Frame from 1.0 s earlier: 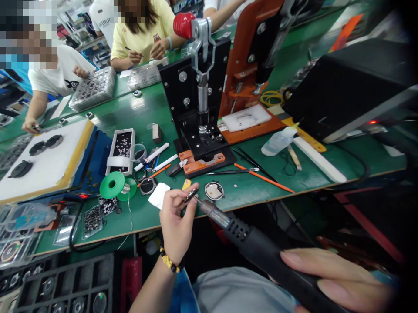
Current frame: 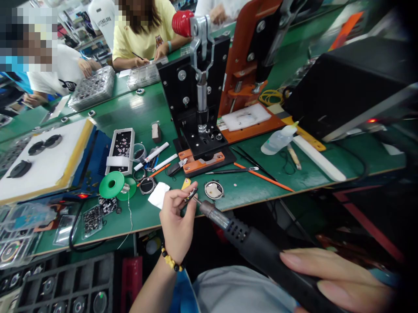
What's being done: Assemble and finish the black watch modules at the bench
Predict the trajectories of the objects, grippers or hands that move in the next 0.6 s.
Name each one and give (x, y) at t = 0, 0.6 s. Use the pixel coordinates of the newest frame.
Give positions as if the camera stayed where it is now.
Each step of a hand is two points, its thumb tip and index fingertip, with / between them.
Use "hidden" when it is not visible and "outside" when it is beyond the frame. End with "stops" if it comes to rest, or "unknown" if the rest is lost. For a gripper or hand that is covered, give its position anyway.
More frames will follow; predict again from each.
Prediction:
right hand: (282, 289)/(308, 285) (286, 299)/(309, 292)

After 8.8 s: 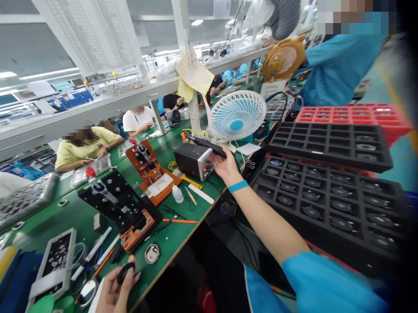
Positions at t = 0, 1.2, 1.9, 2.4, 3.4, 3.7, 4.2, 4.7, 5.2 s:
round black watch module: hidden (173, 243) (169, 239) (165, 240) (158, 237) (158, 238) (159, 237) (160, 235) (159, 233)
black hot air gun: (211, 146) (210, 155) stops
flat white sanding stick: (201, 194) (198, 194) (185, 224) (173, 236) (164, 229) (164, 233) (163, 230) (165, 225) (164, 222)
right hand: (223, 147)/(219, 149) (196, 199)/(194, 193) (182, 222)/(178, 219) (177, 242)/(167, 231) (170, 238)/(160, 222) (170, 237)/(159, 221) (172, 235)/(162, 220) stops

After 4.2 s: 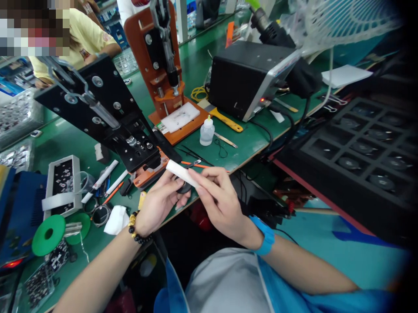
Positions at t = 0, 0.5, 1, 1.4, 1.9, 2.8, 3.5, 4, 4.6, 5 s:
flat white sanding stick: (185, 176) (187, 171) (186, 167) (183, 165) (183, 164) (211, 169) (190, 174) (195, 175) (192, 169) (195, 180)
right hand: (202, 186)/(192, 166) (199, 184)/(189, 165) (199, 181)/(190, 163) (198, 183)/(189, 164) (198, 182)/(189, 164) (220, 186)/(215, 164) (203, 189)/(194, 169) (203, 186)/(194, 167) (205, 187)/(196, 166) (202, 189)/(192, 169)

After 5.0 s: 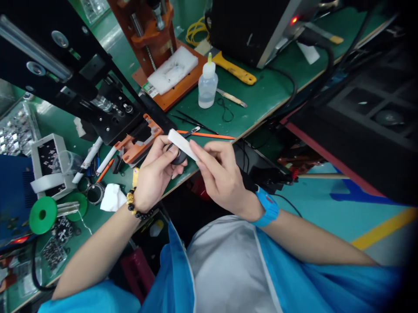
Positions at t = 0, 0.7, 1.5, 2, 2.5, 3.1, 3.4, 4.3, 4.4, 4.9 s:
round black watch module: (177, 154) (176, 152) (180, 154) (180, 157) (179, 153) (171, 140) (172, 142) (180, 147) (180, 148) (176, 149)
flat white sanding stick: (187, 148) (177, 136) (195, 149) (192, 152) (181, 138) (190, 127) (191, 122) (192, 120) (191, 120) (187, 121)
left hand: (181, 146)/(177, 143) (183, 146)/(179, 143) (184, 146)/(180, 145) (185, 146)/(181, 144) (186, 147)/(182, 144) (175, 142)/(170, 140) (180, 147)/(170, 147) (185, 150)/(176, 151) (185, 150)/(176, 152) (181, 148)/(181, 145)
right hand: (197, 158)/(182, 134) (200, 160)/(185, 137) (205, 159)/(189, 138) (205, 159)/(188, 140) (207, 159)/(190, 141) (197, 129)/(188, 116) (181, 156)/(172, 121) (192, 129)/(172, 134) (191, 132)/(172, 135) (187, 141)/(172, 136)

